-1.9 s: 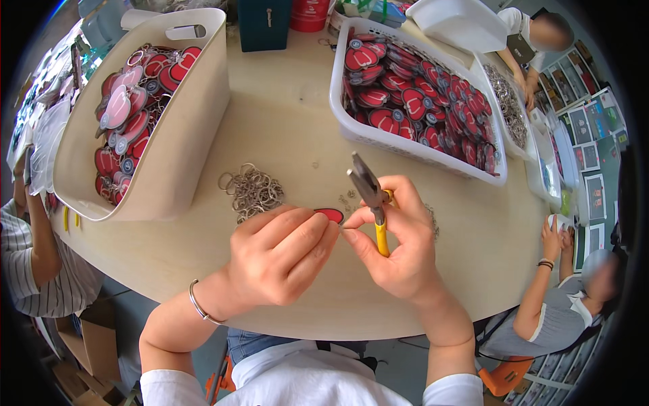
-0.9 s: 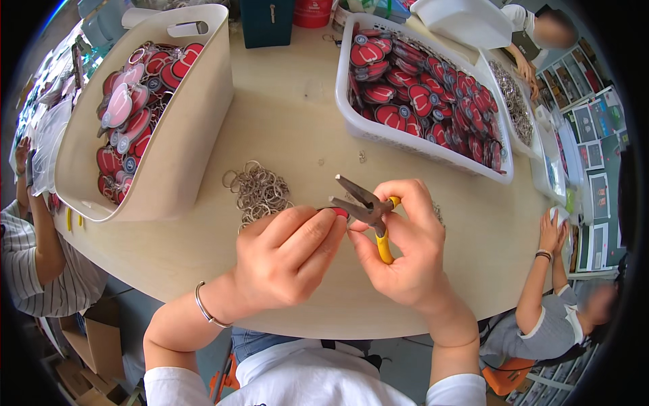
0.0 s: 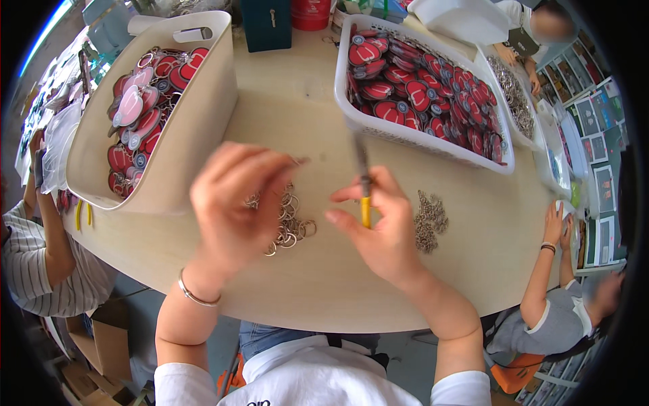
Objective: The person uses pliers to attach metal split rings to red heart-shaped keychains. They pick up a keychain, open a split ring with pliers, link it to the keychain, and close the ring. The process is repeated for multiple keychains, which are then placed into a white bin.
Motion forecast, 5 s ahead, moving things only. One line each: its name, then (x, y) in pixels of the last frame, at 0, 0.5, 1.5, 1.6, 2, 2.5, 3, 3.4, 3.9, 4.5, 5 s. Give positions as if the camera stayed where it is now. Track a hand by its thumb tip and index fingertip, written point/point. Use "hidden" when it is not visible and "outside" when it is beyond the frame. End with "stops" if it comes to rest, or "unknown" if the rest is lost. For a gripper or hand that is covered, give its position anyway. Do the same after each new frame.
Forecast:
yellow-handled pliers: (364, 183) (364, 184) (397, 158) (397, 157) (415, 181) (392, 244) (391, 255) (389, 263) (390, 269) (338, 253) (334, 226)
red heart-shaped keychain: (284, 167) (294, 177) (320, 195) (323, 197) (335, 205) (320, 204) (322, 215) (321, 218) (323, 224) (295, 211) (287, 198)
small metal jump ring: (301, 161) (311, 165) (363, 224) (363, 224) (352, 224) (337, 223) (338, 237) (337, 244) (338, 252) hidden hidden
left hand: (282, 176)/(290, 162) (296, 175)/(298, 167) (346, 234)/(352, 221) (346, 233)/(351, 220) (321, 220)/(330, 206) (299, 223)/(323, 210) (293, 231)/(325, 223) (291, 235)/(324, 227) (296, 238)/(324, 233) (273, 230)/(287, 214) (267, 207)/(278, 193)
right hand: (328, 220)/(338, 207) (334, 220)/(344, 214) (373, 210)/(377, 212) (373, 211)/(373, 210) (369, 231)/(386, 221) (371, 265)/(401, 260) (372, 267)/(405, 266) (374, 271)/(407, 275) (385, 280)/(401, 274) (364, 275)/(380, 272) (353, 255)/(363, 255)

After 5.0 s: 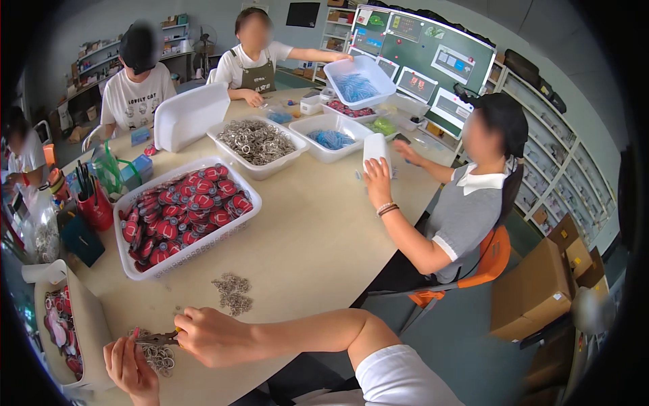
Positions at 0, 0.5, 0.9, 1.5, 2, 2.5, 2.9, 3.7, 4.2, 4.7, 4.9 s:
yellow-handled pliers: (165, 338) (190, 258) (181, 211) (165, 222) (198, 296) (226, 324) (174, 309) (172, 309) (172, 310) (172, 304) (171, 310)
red heart-shaped keychain: hidden hidden hidden (158, 251) (154, 321) (156, 329) (179, 336) (175, 339) (181, 343) (173, 342) (167, 344)
small metal jump ring: hidden hidden hidden hidden hidden hidden (182, 331) (183, 333) (185, 336) (173, 333) (168, 334)
left hand: (132, 347)/(127, 338) (39, 291)/(39, 291) (55, 295)/(53, 295) (110, 302)/(96, 277) (157, 318)/(160, 319) (161, 328)/(161, 326) (182, 342)/(178, 334) (184, 341)/(178, 335) (188, 345)/(177, 341) (175, 344)/(165, 337) (170, 344)/(160, 337)
right hand: (191, 346)/(196, 342) (180, 273)/(181, 263) (185, 229)/(186, 215) (159, 246)/(164, 243) (210, 312)/(207, 305) (237, 334)/(236, 326) (185, 331)/(188, 323) (185, 333)/(184, 323) (185, 334)/(184, 326) (176, 334)/(175, 328) (170, 335)/(169, 328)

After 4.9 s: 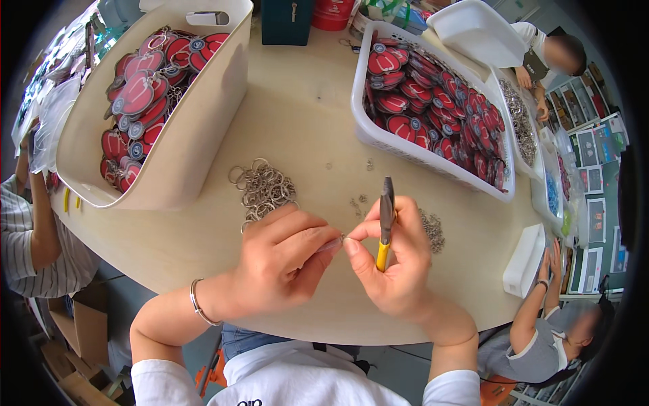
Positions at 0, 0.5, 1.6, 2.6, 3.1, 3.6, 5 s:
yellow-handled pliers: (386, 218) (305, 208) (427, 192) (421, 205) (392, 266) (393, 271) (385, 279)
red heart-shaped keychain: (327, 245) (248, 182) (337, 244) (327, 245) (322, 257) (317, 259) (312, 266)
small metal jump ring: (344, 238) (279, 166) (350, 238) (342, 239) (338, 256) (338, 264) (334, 273)
left hand: (325, 244)/(330, 234) (268, 179)/(263, 166) (328, 244)/(335, 234) (309, 247)/(325, 229) (303, 256)/(323, 244) (299, 266)/(322, 247) (297, 265)/(319, 256)
right hand: (346, 241)/(354, 233) (308, 241)/(316, 230) (382, 236)/(394, 227) (389, 255)/(413, 240) (381, 286)/(407, 280) (381, 287)/(409, 283) (390, 286)/(401, 282)

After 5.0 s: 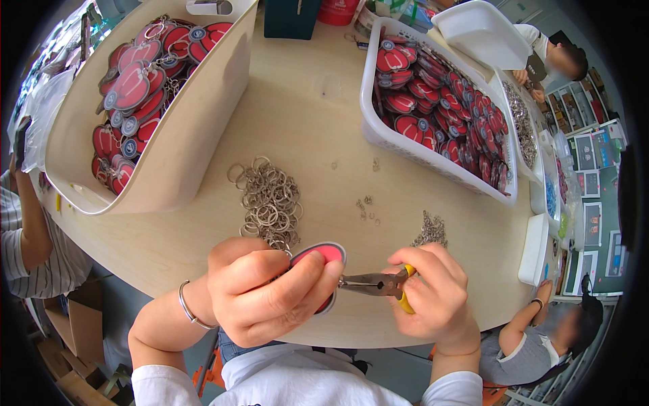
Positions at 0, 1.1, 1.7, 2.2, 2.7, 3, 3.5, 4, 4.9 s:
yellow-handled pliers: (390, 284) (394, 290) (396, 293) (397, 296) (398, 301) (397, 303) (398, 305) (480, 146) (440, 123)
red heart-shaped keychain: (318, 274) (316, 275) (316, 275) (317, 278) (318, 280) (318, 282) (319, 281) (117, 181) hidden
small metal jump ring: (342, 281) (343, 286) (344, 287) (345, 291) (344, 300) (344, 304) (343, 302) hidden hidden
left hand: (302, 272)/(327, 265) (300, 274)/(330, 270) (302, 271)/(331, 272) (301, 275)/(329, 277) (301, 280)/(328, 285) (301, 284)/(329, 287) (301, 282)/(330, 287) (183, 102)/(188, 69) (358, 219)/(362, 207)
right hand: (395, 291)/(407, 287) (397, 298)/(415, 296) (400, 302)/(416, 296) (409, 297)/(418, 296) (408, 295)/(421, 296) (410, 302)/(421, 300) (414, 304)/(424, 307) (453, 187)/(469, 171) (451, 164)/(448, 139)

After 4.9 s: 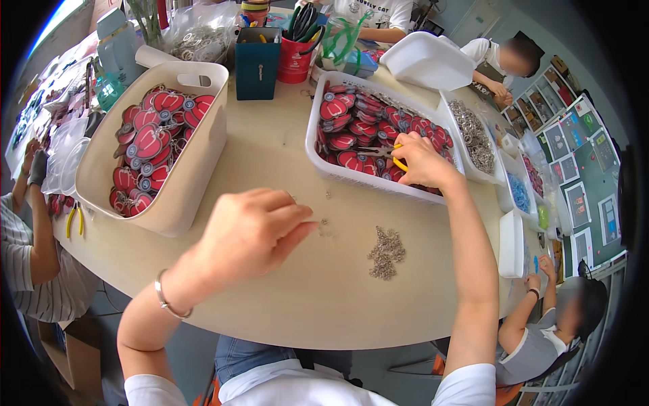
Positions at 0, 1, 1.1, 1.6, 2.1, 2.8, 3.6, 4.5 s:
yellow-handled pliers: (387, 152) (349, 222) (345, 223) (356, 218) (367, 217) (369, 224) (347, 233) (366, 246)
red heart-shaped keychain: hidden (305, 226) (304, 227) (314, 240) (317, 244) (315, 245) (312, 259) (315, 266)
small metal jump ring: hidden hidden hidden hidden (328, 245) (334, 244) (329, 260) (323, 257)
left hand: (304, 225)/(304, 216) (295, 215)/(304, 222) (296, 217)/(305, 222) (310, 250)/(317, 240) (321, 252)/(323, 250) (316, 251)/(318, 229) (319, 267)/(317, 255) (309, 265)/(315, 251)
right hand: (402, 186)/(396, 165) (346, 243)/(351, 238) (343, 245)/(347, 239) (331, 246)/(336, 241) (325, 251)/(332, 243) (334, 245)/(342, 240) (333, 261)/(343, 253) (326, 258)/(334, 253)

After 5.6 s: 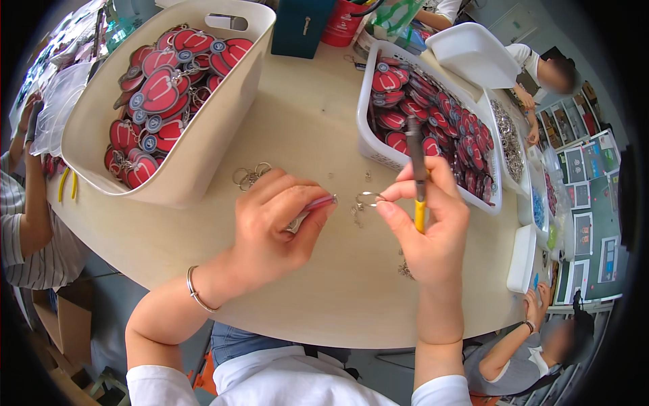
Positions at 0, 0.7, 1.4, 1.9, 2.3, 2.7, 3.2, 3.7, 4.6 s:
yellow-handled pliers: (419, 178) (449, 203) (467, 226) (394, 277) (390, 287) (389, 290) (390, 292) (457, 164) (373, 169)
red heart-shaped keychain: (316, 205) (337, 239) (329, 240) (333, 272) (328, 276) (324, 277) (326, 274) hidden hidden
metal key ring with chain: (368, 200) (380, 225) (382, 243) hidden hidden hidden hidden hidden hidden
small metal jump ring: (335, 198) (353, 230) (348, 229) (352, 273) (350, 282) (348, 285) (348, 292) hidden hidden
left hand: (324, 204)/(323, 199) (339, 235)/(342, 225) (324, 233)/(334, 226) (320, 266)/(342, 259) (325, 270)/(340, 266) (316, 277)/(335, 274) (316, 274)/(335, 278) (220, 133)/(222, 117) (321, 194)/(318, 188)
right hand: (381, 205)/(389, 198) (387, 230)/(395, 220) (400, 257)/(420, 238) (377, 294)/(408, 286) (374, 301)/(406, 293) (380, 300)/(406, 297) (391, 294)/(411, 293) (426, 202)/(444, 187) (359, 198)/(365, 189)

